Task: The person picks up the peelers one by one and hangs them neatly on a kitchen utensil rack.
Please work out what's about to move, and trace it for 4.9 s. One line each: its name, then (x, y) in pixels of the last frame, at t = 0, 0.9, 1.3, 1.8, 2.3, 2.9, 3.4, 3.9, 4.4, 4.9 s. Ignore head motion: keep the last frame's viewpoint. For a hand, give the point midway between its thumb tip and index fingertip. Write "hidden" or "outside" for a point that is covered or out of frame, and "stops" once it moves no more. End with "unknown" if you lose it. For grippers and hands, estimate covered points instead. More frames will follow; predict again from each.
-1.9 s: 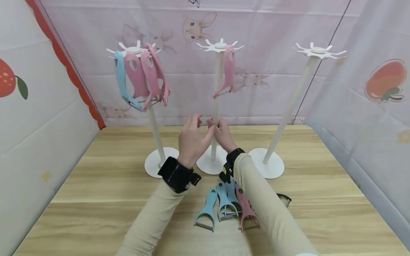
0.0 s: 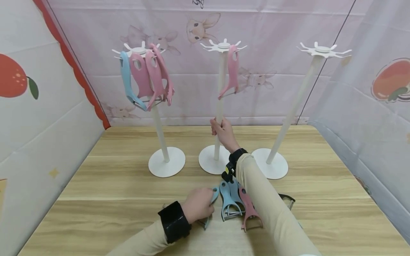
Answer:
blue peeler: (211, 203) (214, 132) (218, 92) (221, 73) stops
left hand: (206, 205) (212, 130) (217, 100) (222, 83) (222, 82) (213, 95) (206, 133) (212, 179) (222, 197) (217, 200)

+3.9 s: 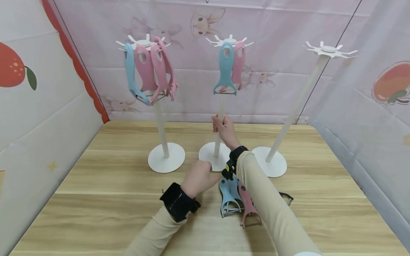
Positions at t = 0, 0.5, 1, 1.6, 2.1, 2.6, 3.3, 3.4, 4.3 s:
blue peeler: (227, 197) (228, 197) (220, 194) (216, 192) (207, 172) (207, 126) (208, 74) (209, 69) (214, 66)
left hand: (213, 176) (222, 194) (217, 196) (211, 191) (202, 177) (206, 131) (208, 83) (208, 78) (213, 77)

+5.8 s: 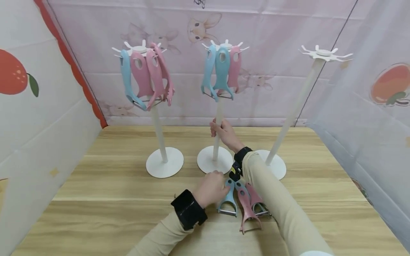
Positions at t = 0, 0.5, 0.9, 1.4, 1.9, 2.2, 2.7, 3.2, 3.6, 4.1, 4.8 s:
blue peeler: (229, 198) (230, 198) (229, 198) (225, 196) (211, 190) (205, 185) (210, 158) (206, 117) (201, 74) (197, 65) (205, 65)
left hand: (222, 186) (229, 195) (225, 195) (223, 194) (207, 189) (203, 184) (207, 158) (202, 118) (197, 80) (196, 70) (202, 67)

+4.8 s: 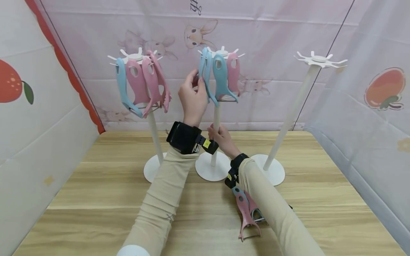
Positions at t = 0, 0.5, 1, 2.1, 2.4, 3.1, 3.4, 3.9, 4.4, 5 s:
pink peeler: (245, 215) (245, 215) (245, 215) (245, 215) (246, 214) (238, 217) (232, 218) (218, 208) (208, 178) (194, 109)
left hand: (198, 73) (196, 82) (199, 109) (226, 209) (239, 214) (235, 211) (229, 209) (214, 205) (205, 181) (194, 111)

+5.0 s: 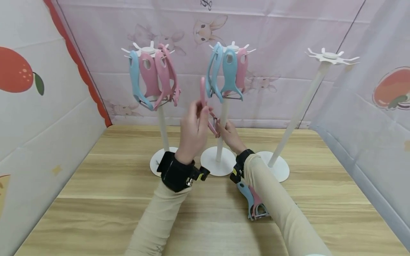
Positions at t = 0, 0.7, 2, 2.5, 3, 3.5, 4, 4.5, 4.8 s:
pink peeler: (204, 103) (197, 61) (219, 49) (221, 68) stops
left hand: (204, 106) (197, 69) (209, 62) (200, 86) (199, 120) (201, 132) (213, 138) (247, 139) (264, 136)
right hand: (214, 125) (213, 125) (215, 125) (213, 126) (213, 125) (216, 123) (237, 141) (267, 171) (275, 187)

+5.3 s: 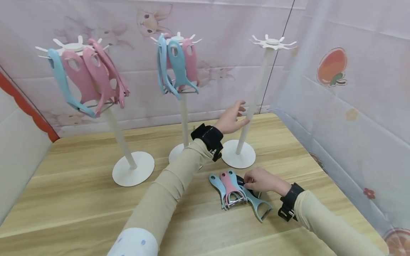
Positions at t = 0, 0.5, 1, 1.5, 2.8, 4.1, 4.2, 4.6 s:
pink peeler: (230, 188) (230, 188) (229, 188) (231, 188) (240, 186) (259, 64) stops
left hand: (244, 111) (253, 112) stops
right hand: (242, 184) (230, 187) (224, 185) (229, 185) (239, 187) (257, 70) (257, 69) (256, 76)

